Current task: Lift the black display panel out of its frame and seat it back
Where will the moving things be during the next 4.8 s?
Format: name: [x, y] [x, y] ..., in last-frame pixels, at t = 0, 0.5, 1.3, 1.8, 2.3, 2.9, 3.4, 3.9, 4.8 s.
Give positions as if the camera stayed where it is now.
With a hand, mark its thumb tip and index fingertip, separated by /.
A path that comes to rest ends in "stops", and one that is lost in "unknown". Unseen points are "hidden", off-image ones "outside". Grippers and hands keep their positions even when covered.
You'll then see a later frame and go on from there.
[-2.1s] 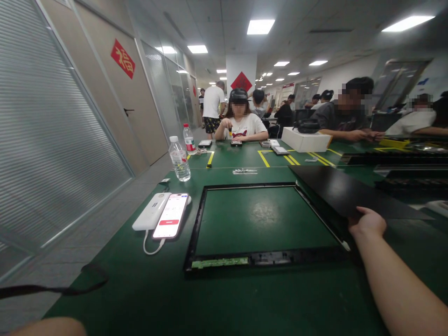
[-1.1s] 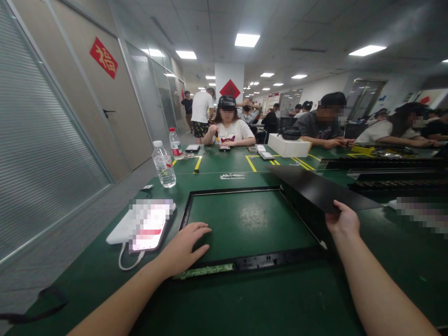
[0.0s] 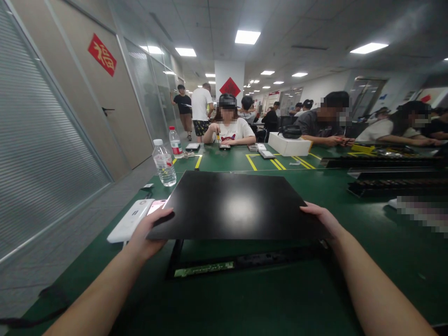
black display panel: [237, 202] [231, 204] [233, 208] [239, 211] [241, 213] stops
left hand: [176, 213]/[176, 206] [177, 213]/[179, 201] [185, 214]/[183, 196] [194, 220]/[191, 199] [196, 221]/[194, 201] [196, 223]/[197, 204] [197, 221]/[198, 205] [193, 217]/[195, 207] [193, 220]/[196, 208]
right hand: [299, 209]/[292, 202] [299, 209]/[295, 201] [303, 209]/[299, 203] [306, 208]/[305, 205] [307, 209]/[305, 206] [308, 210]/[304, 208] stops

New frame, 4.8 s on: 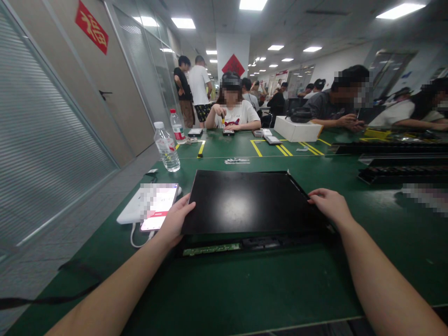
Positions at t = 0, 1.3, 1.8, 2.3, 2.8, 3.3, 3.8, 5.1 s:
left hand: [198, 204]/[200, 192] [198, 203]/[196, 192] [197, 211]/[198, 203] [197, 212]/[197, 204] [198, 213]/[198, 204] [199, 217]/[201, 204] [193, 244]/[207, 220] [192, 218]/[195, 207]

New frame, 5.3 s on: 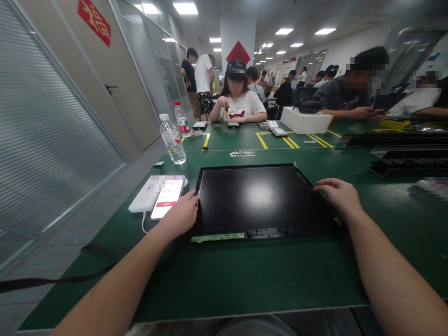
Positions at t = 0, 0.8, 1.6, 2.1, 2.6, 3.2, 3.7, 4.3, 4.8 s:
left hand: [197, 205]/[200, 199] [197, 204]/[200, 196] [195, 204]/[202, 197] [194, 207]/[202, 191] [194, 207]/[201, 196] [191, 208]/[203, 195] [197, 204]/[202, 187] [202, 201]/[197, 185] [204, 203]/[202, 187]
right hand: [320, 186]/[317, 183] [323, 194]/[330, 159] [318, 198]/[310, 193] [323, 202]/[310, 194] [323, 202]/[310, 194] [320, 198]/[312, 194] stops

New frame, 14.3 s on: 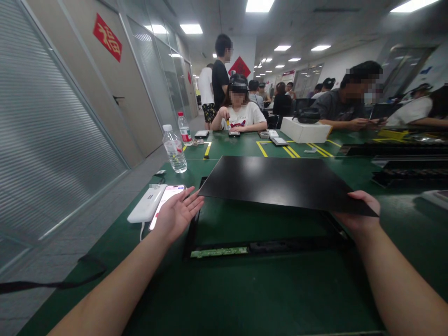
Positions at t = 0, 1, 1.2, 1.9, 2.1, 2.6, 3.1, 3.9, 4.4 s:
black display panel: [280, 180] [260, 171] [265, 174] [263, 187] [263, 188] [263, 191] [261, 193] stops
left hand: [187, 193]/[194, 186] [198, 203]/[198, 182] [204, 208]/[201, 188] [212, 219]/[208, 193] [212, 219]/[206, 190] [212, 218]/[206, 195] stops
right hand: [348, 194]/[334, 178] [321, 195]/[318, 185] [322, 193]/[320, 185] [318, 199]/[317, 191] [319, 199]/[316, 191] [317, 199]/[314, 193] [315, 200]/[314, 193] stops

